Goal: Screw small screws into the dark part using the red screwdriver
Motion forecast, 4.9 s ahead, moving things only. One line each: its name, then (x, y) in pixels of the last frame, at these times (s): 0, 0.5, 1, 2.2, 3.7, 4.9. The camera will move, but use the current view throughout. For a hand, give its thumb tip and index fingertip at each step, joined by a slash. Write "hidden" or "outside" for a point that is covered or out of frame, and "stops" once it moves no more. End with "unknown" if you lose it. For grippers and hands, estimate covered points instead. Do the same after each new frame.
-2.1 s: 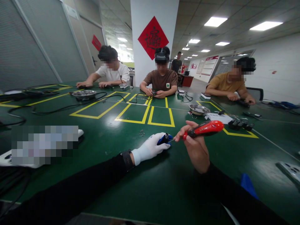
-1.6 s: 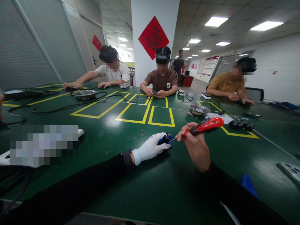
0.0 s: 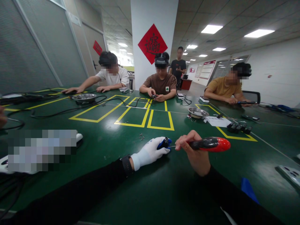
red and black screwdriver: (203, 145) (197, 135) (201, 143) (211, 141) (171, 137) (176, 136)
blue plastic housing: (163, 144) (163, 145) (163, 144) (160, 142) (141, 131) (140, 127)
small black part: (166, 142) (167, 143) (167, 142) (163, 143) (159, 144) (159, 144)
left hand: (170, 150)/(169, 147) (170, 150)/(169, 146) (170, 150)/(169, 147) (166, 150)/(162, 130) (146, 135)/(145, 127) (141, 124)/(144, 125)
right hand: (180, 141)/(185, 143) (180, 140)/(182, 136) (182, 141)/(183, 144) (206, 131)/(202, 140) (175, 138)/(175, 135) (182, 134)/(180, 133)

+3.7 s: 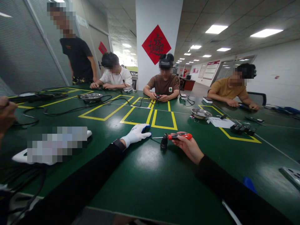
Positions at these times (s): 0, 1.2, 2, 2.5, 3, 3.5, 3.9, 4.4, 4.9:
red and black screwdriver: (175, 136) (180, 135) (184, 135) (181, 134) (174, 144) (172, 139) stops
blue plastic housing: (146, 129) (145, 126) (154, 133) (150, 128) (154, 133) (162, 146) (153, 128) (160, 140) (160, 142)
left hand: (151, 134)/(150, 126) (147, 123)/(149, 124) (157, 129)/(156, 133) (154, 129)/(154, 131) (155, 131)/(158, 132) (167, 147)/(171, 148) (157, 133)/(157, 124) (166, 148)/(166, 131) (166, 149)/(168, 139)
right hand: (180, 136)/(179, 134) (186, 133)/(184, 133) (190, 133)/(189, 133) (185, 136)/(186, 131) (173, 148)/(172, 144) (171, 150)/(171, 148) (178, 141)/(176, 140) (171, 145)/(167, 144) (169, 147)/(166, 147)

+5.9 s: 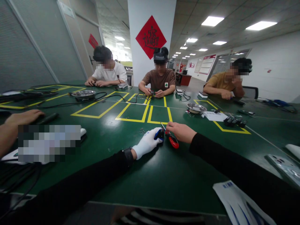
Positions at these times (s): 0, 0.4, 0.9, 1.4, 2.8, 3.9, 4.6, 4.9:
red and black screwdriver: (171, 138) (174, 127) (198, 128) (195, 134) (192, 131) (188, 125) stops
left hand: (161, 139)/(165, 130) (165, 143)/(160, 123) (164, 139)/(165, 127) (165, 141)/(167, 131) (167, 140)/(167, 132) (166, 140)/(166, 137) stops
right hand: (174, 133)/(167, 133) (175, 126)/(172, 124) (187, 126)/(188, 122) (182, 136)/(179, 132) (181, 134)/(179, 131) (175, 130)/(178, 127) (178, 129)/(177, 120) (178, 130)/(178, 121)

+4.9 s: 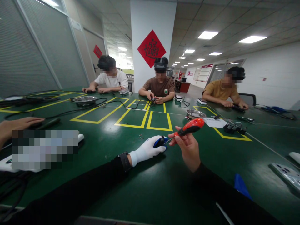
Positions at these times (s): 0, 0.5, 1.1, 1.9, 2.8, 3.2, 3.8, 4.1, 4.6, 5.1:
red and black screwdriver: (186, 129) (185, 126) (189, 136) (190, 130) (192, 135) (193, 135) (193, 135) (192, 136) (188, 137) (190, 139)
right hand: (177, 136)/(177, 127) (178, 134)/(177, 126) (178, 138)/(178, 128) (180, 133)/(178, 129) (178, 137)/(179, 135) (181, 136)/(181, 135) (179, 137)/(180, 136) (177, 137)/(178, 137) (174, 141)/(173, 138) (174, 141)/(175, 138)

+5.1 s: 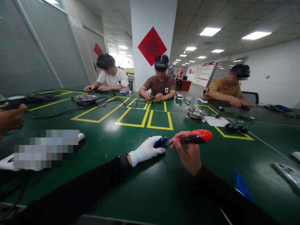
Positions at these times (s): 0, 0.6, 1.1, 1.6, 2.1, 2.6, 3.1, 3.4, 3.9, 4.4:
red and black screwdriver: (190, 138) (192, 134) (194, 135) (195, 134) (187, 128) (190, 130) (184, 126) (188, 131) (188, 133) (205, 136)
right hand: (174, 140)/(176, 137) (178, 136)/(179, 134) (178, 137)/(179, 135) (179, 136)/(180, 134) (179, 135)/(177, 128) (180, 132)/(179, 126) (176, 132)/(177, 122) (173, 135)/(174, 133) (174, 135)/(176, 129) (191, 129)/(190, 134)

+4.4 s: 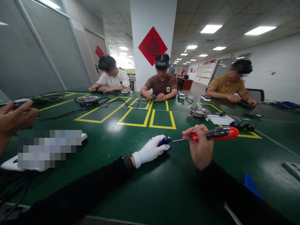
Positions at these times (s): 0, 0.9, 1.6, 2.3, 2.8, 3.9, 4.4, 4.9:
red and black screwdriver: (211, 134) (205, 136) (197, 137) (196, 137) (195, 137) (194, 136) (197, 136) (198, 134)
blue plastic housing: (163, 142) (155, 132) (115, 117) hidden hidden hidden (160, 131) (167, 137)
small black part: (166, 140) (158, 131) (117, 115) hidden hidden hidden (164, 129) (169, 134)
left hand: (170, 146)/(170, 143) (165, 137)/(161, 129) (120, 119)/(116, 119) (118, 119)/(121, 117) (117, 119)/(123, 115) (118, 117)/(122, 112) (167, 135)/(164, 133) (172, 140)/(170, 137)
right hand: (196, 127)/(195, 133) (197, 131)/(198, 134) (191, 131)/(192, 136) (189, 131)/(189, 135) (189, 131)/(190, 136) (189, 130)/(189, 136) (191, 129)/(192, 135) (192, 129)/(191, 135)

